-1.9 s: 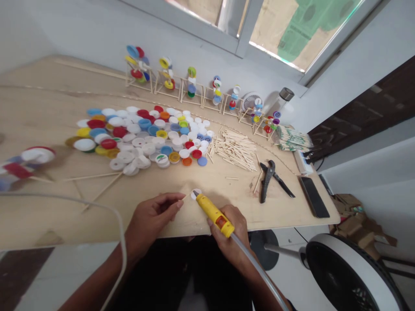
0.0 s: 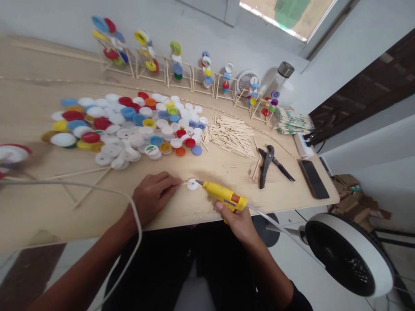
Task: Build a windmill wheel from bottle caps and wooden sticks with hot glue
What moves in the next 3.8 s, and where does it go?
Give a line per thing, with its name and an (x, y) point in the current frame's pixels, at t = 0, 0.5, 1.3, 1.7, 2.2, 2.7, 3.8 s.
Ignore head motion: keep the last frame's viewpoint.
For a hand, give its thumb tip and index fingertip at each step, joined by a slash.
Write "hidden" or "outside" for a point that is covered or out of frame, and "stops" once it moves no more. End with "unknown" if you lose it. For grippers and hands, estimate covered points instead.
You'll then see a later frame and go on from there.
yellow hot glue gun: (224, 196) (224, 196) (212, 178) stops
left hand: (177, 186)/(182, 187) (177, 186)/(182, 187) (176, 186)/(183, 188) (175, 185)/(183, 188) (176, 187)/(183, 185) (183, 195)/(191, 183) (176, 196)/(188, 181)
right hand: (214, 203)/(216, 205) (214, 202)/(214, 201) (200, 184)/(199, 181) stops

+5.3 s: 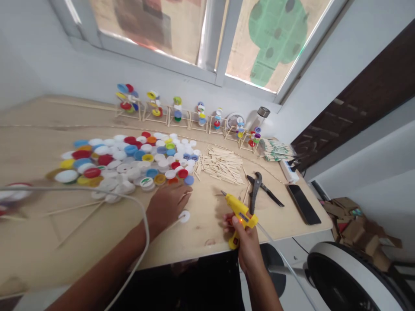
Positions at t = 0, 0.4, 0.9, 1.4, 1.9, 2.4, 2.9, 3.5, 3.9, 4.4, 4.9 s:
yellow hot glue gun: (240, 212) (244, 209) (228, 223) (209, 232) (209, 226) (209, 227) (213, 225) (212, 227) (240, 215) (269, 195) (262, 194)
short wooden stick: (219, 194) (222, 193) (206, 198) (177, 207) (174, 209) (176, 211) (174, 215) (175, 215) (170, 215) (175, 219) (179, 222)
left hand: (188, 193)/(190, 195) (216, 194)/(216, 197) (191, 210)/(187, 212) (177, 213)/(178, 212) (174, 214)/(177, 214) (177, 215)/(178, 214) (178, 215)/(179, 214) (179, 216)/(180, 214) (176, 217)/(176, 213) (178, 222)/(175, 214) (183, 224)/(177, 223)
right hand: (233, 216)/(230, 215) (237, 213)/(232, 215) (218, 232)/(215, 231) (200, 237)/(210, 245) (202, 232)/(212, 242) (203, 232)/(214, 242) (205, 231)/(216, 241) (206, 235)/(216, 243) (229, 222)/(236, 231) (270, 200)/(269, 198) (267, 202)/(264, 197)

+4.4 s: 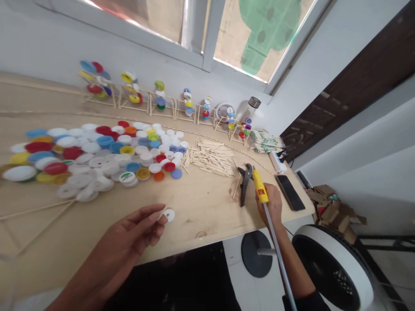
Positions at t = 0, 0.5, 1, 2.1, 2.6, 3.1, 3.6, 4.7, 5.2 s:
short wooden stick: (161, 216) (165, 218) (169, 220) (154, 221) stops
left hand: (165, 218)/(161, 210) (170, 221)/(164, 219) (171, 223)/(166, 223) (163, 218)/(168, 212) stops
right hand: (260, 191)/(259, 189) (257, 193)/(254, 188) (196, 224)/(191, 224) (182, 213)/(181, 216) (180, 213)/(178, 215) stops

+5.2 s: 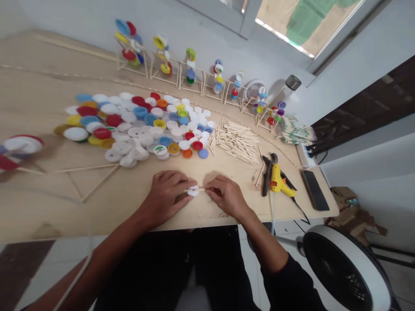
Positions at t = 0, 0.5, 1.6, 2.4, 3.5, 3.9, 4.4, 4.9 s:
short wooden stick: (184, 192) (185, 191) hidden hidden (186, 202) stops
short wooden stick: hidden hidden hidden hidden (225, 165) (226, 166) (224, 162) (215, 156)
left hand: (191, 194)/(196, 186) (190, 195)/(197, 184) (182, 206)/(196, 189) (181, 214)/(189, 194) (174, 190)/(174, 191) stops
right hand: (207, 191)/(203, 191) (209, 189)/(205, 190) (202, 199)/(193, 191) (227, 195)/(220, 183) (234, 158)/(230, 157) (232, 167)/(230, 167) (230, 160)/(227, 161) (228, 162)/(227, 163)

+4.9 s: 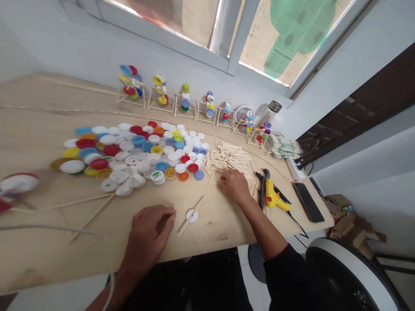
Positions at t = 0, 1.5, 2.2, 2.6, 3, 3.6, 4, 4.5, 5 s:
right hand: (224, 181)/(223, 182) (233, 163)/(234, 169) (231, 163)/(229, 165) (211, 165)/(210, 164) (205, 164)/(204, 165) (207, 158)/(206, 158) (207, 156)/(209, 156) (218, 140)/(215, 140) (216, 139)/(214, 140)

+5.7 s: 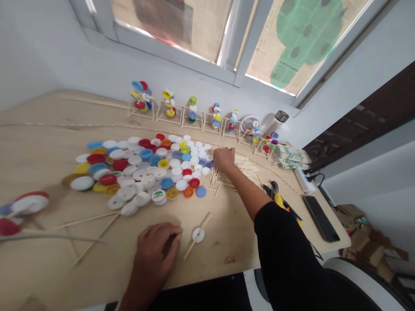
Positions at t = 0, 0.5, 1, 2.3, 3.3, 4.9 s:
left hand: (174, 238)/(180, 235) (176, 237)/(180, 235) (199, 211)/(206, 205) (199, 199)/(203, 198) (200, 197)/(204, 198) (205, 193)/(206, 199)
right hand: (216, 158)/(215, 158) (214, 166)/(213, 168) (207, 173)/(208, 171) (206, 185)/(206, 188) (226, 153)/(224, 154) (210, 193)/(212, 199)

